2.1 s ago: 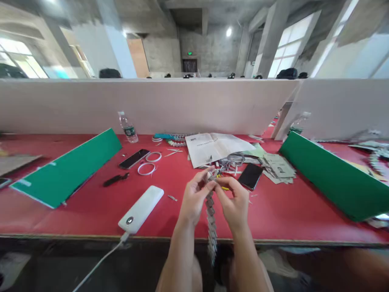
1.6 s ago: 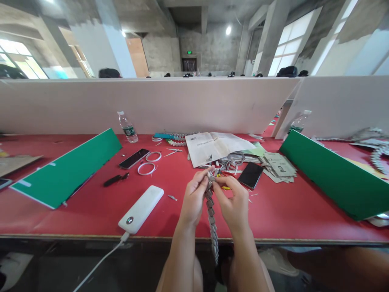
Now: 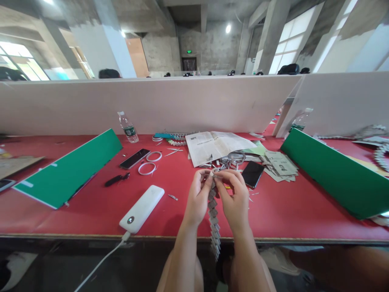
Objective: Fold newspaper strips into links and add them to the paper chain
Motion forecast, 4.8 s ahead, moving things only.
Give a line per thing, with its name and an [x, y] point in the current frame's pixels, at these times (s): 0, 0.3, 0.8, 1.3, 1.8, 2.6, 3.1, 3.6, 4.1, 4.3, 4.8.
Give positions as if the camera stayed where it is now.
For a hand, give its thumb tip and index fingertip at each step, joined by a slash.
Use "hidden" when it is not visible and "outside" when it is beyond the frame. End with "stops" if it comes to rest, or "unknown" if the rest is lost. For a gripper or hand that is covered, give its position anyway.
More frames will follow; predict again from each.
zigzag newspaper chain: [214, 219] [215, 219] [216, 219] [216, 219] [217, 219] [211, 221] [207, 218] [207, 217] [204, 219] [203, 219] [202, 221]
right hand: [220, 179]/[215, 175] [220, 180]/[216, 177] [220, 180]/[219, 178] [221, 181]/[220, 179] [221, 180]/[220, 179] [219, 180]/[220, 180] [217, 183]/[221, 176] [218, 184]/[219, 181] [217, 188]/[214, 171] stops

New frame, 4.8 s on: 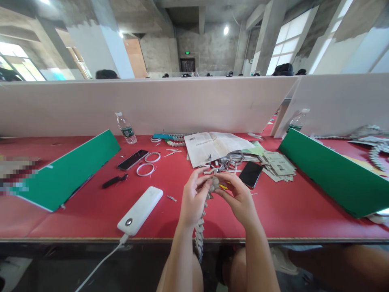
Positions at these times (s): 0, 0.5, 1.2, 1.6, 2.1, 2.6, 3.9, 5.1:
zigzag newspaper chain: [201, 222] [199, 223] [201, 221] [202, 221] [205, 220] [212, 218] [219, 220] [232, 219]
left hand: [212, 179]/[210, 169] [218, 185]/[216, 172] [214, 179]/[208, 170] [214, 180]/[207, 171] [214, 179]/[207, 169] [216, 180]/[214, 171] [211, 179]/[215, 179] [225, 180]/[225, 180]
right hand: [218, 188]/[216, 175] [220, 191]/[220, 178] [220, 184]/[216, 179] [220, 183]/[217, 180] [220, 182]/[218, 175] [221, 181]/[218, 180] [215, 185]/[212, 181] [228, 185]/[228, 184]

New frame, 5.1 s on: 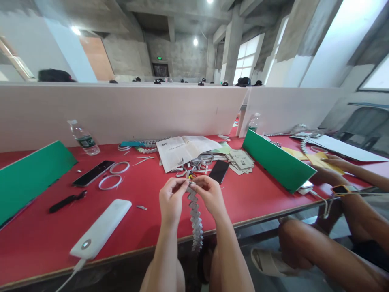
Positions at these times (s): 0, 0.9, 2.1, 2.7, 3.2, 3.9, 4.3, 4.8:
zigzag newspaper chain: [195, 216] [192, 217] [165, 218] [161, 221] [171, 222] stops
narrow newspaper strip: hidden hidden [186, 173] [175, 175] [178, 182] stops
left hand: [188, 181]/[189, 181] [187, 178]/[195, 181] [140, 177]/[152, 174] [162, 181]/[155, 183] [177, 181]/[172, 185] [175, 182]/[172, 180] [175, 181]/[172, 182] [174, 180]/[168, 185]
right hand: [191, 185]/[192, 184] [189, 183]/[196, 189] [186, 180]/[182, 176] [177, 175]/[177, 172] [181, 182]/[182, 177] stops

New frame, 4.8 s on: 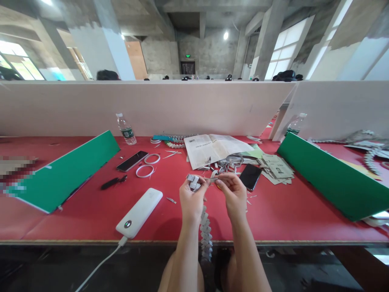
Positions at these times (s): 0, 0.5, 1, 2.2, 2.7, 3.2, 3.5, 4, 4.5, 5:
left hand: [210, 178]/[203, 182] [211, 176]/[204, 177] [212, 179]/[205, 176] [215, 179]/[207, 172] [212, 179]/[203, 174] stops
right hand: [217, 180]/[220, 177] [218, 180]/[221, 179] [220, 180]/[221, 178] [222, 182]/[223, 182] [217, 187]/[211, 183] [215, 186]/[215, 180] [214, 183]/[216, 177] [219, 181]/[219, 178] [216, 182]/[215, 179] [216, 182]/[215, 180]

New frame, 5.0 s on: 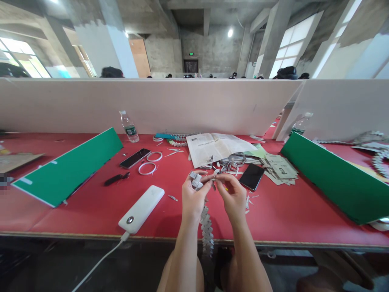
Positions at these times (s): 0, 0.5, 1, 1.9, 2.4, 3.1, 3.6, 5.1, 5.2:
left hand: [213, 179]/[206, 174] [208, 177]/[199, 177] [206, 176]/[197, 177] [211, 178]/[202, 181] [208, 176]/[201, 173] [204, 176]/[195, 174] [206, 175]/[197, 172] [209, 177]/[204, 174] [210, 177]/[204, 174]
right hand: [218, 181]/[217, 179] [212, 187]/[211, 179] [214, 186]/[214, 176] [218, 182]/[224, 188] [221, 178]/[222, 171] [207, 181]/[208, 178] [211, 183]/[209, 179] [213, 184]/[213, 179] [214, 182]/[214, 178]

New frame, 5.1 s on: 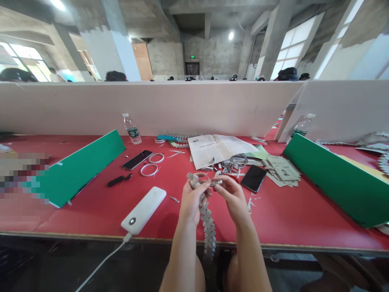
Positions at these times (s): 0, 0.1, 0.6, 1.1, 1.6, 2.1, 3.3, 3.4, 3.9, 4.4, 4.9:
zigzag newspaper chain: [206, 216] [206, 216] [207, 216] [207, 216] [210, 216] [209, 218] [216, 222] [216, 222] [211, 225] [215, 224] [216, 223]
narrow newspaper strip: [216, 182] [217, 182] [217, 183] [219, 179] [222, 177] [224, 177] [217, 177] [217, 177] [217, 178] [218, 175] [218, 174]
left hand: [211, 178]/[206, 175] [211, 178]/[206, 175] [212, 179]/[206, 176] [213, 177]/[205, 175] [193, 173]/[205, 173] [208, 175]/[205, 174] [217, 177]/[215, 172] [216, 178]/[215, 172] [219, 183]/[219, 175] [218, 177]/[218, 174] [217, 177]/[218, 173]
right hand: [215, 185]/[215, 180] [216, 184]/[216, 180] [216, 184]/[216, 180] [224, 179]/[222, 177] [226, 179]/[225, 177] [224, 180]/[225, 178] [219, 181]/[219, 183] [219, 182]/[218, 184] [220, 183]/[219, 181] stops

